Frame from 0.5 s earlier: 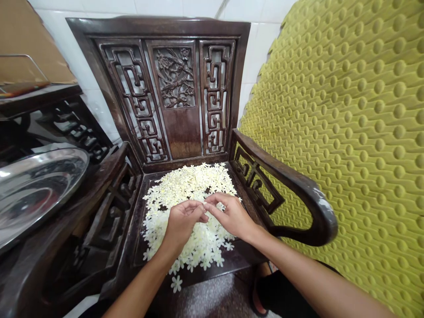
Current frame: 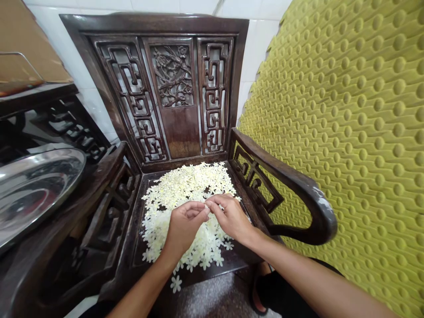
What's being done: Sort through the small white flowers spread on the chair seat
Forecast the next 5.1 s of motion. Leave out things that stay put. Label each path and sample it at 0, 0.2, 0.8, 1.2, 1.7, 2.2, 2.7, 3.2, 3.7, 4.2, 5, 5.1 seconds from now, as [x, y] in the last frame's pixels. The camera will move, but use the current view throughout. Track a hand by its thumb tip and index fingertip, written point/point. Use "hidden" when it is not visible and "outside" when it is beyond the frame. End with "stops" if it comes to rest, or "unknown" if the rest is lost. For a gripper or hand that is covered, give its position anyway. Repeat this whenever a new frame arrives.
left hand: [211, 209]/[207, 208] [209, 209]/[207, 207] [209, 209]/[210, 208] [209, 210]/[210, 206] [209, 210]/[209, 208] [209, 210]/[209, 208] [207, 209]/[206, 209] [207, 212]/[207, 211] [207, 209]/[206, 210] [207, 210]/[206, 210] [202, 204]/[201, 205] [203, 204]/[201, 206]
right hand: [209, 202]/[206, 209] [208, 202]/[208, 212] [208, 201]/[209, 213] [208, 200]/[209, 212] [209, 200]/[210, 213] [208, 201]/[210, 213] [208, 207]/[206, 211] [209, 208]/[209, 209] [208, 208]/[209, 209] [209, 209]/[209, 209] [219, 199]/[217, 198] [217, 198]/[215, 195]

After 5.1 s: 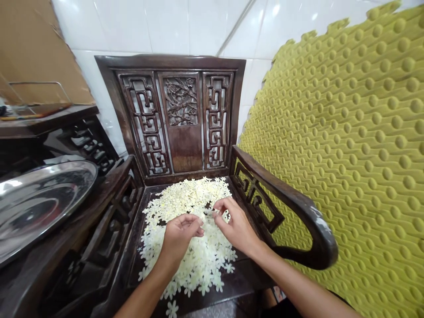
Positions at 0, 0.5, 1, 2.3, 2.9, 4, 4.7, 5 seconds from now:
right hand: [218, 214]/[215, 211] [209, 218]/[205, 222] [205, 219]/[204, 224] [204, 224]/[204, 220] [214, 212]/[213, 217] [210, 215]/[206, 219] [210, 215]/[207, 222] [209, 215]/[207, 223]

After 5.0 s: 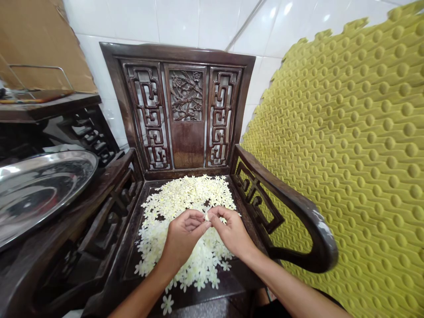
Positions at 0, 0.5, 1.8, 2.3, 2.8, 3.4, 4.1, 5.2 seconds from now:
left hand: [210, 223]/[204, 219] [208, 222]/[205, 219] [203, 216]/[202, 218] [204, 218]/[203, 220] [200, 216]/[198, 218] [208, 221]/[202, 220] [205, 217]/[203, 217] [206, 222]/[203, 220]
right hand: [210, 213]/[207, 221] [210, 214]/[206, 221] [208, 220]/[206, 212] [206, 221]/[202, 221] [214, 210]/[212, 214] [209, 215]/[205, 220] [211, 216]/[208, 222] [210, 213]/[202, 212]

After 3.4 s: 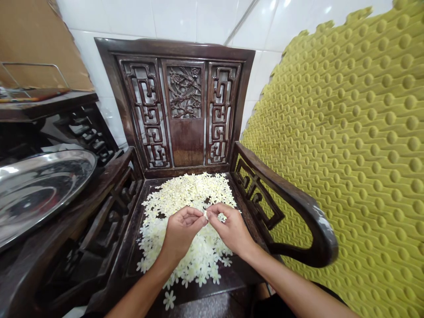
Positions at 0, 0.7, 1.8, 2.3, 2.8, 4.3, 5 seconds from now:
right hand: [209, 213]/[205, 218] [212, 213]/[208, 219] [211, 210]/[202, 209] [209, 210]/[201, 213] [209, 210]/[211, 220] [209, 214]/[206, 210] [208, 217]/[209, 219]

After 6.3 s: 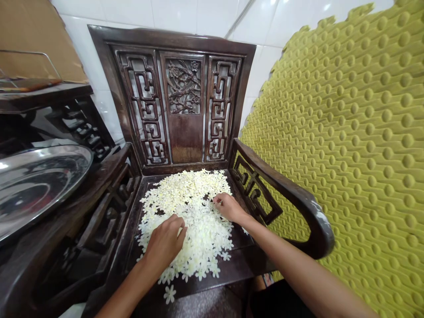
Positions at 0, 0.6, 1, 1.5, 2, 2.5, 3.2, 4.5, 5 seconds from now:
small cream-white flower: hidden [209, 195] [199, 199] [201, 210] [203, 217] [210, 219] [208, 215] [211, 215] [215, 213]
left hand: [182, 226]/[184, 232] [185, 227]/[188, 229] [190, 213]/[191, 203] [196, 213]/[205, 210] [200, 218]/[203, 225] [213, 223]/[212, 232] [209, 217]/[215, 215] [213, 217]/[213, 223] [218, 224]/[220, 222]
right hand: [219, 204]/[215, 205] [213, 197]/[211, 195] [199, 200]/[201, 201] [203, 210]/[199, 212] [202, 220]/[203, 220] [213, 214]/[213, 224] [213, 213]/[211, 213] [215, 207]/[214, 218] [214, 213]/[214, 219]

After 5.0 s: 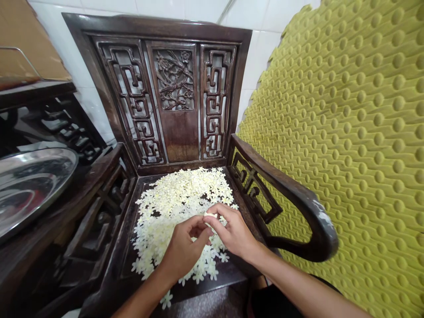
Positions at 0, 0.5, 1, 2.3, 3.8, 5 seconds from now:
left hand: [213, 228]/[215, 225] [212, 230]/[213, 239] [206, 218]/[207, 224] [207, 223]/[208, 236] [211, 226]/[210, 229] [208, 225]/[210, 233]
right hand: [208, 217]/[209, 223] [206, 215]/[213, 228] [208, 217]/[203, 212] [212, 212]/[216, 225] [208, 215]/[210, 227] [207, 212]/[210, 238]

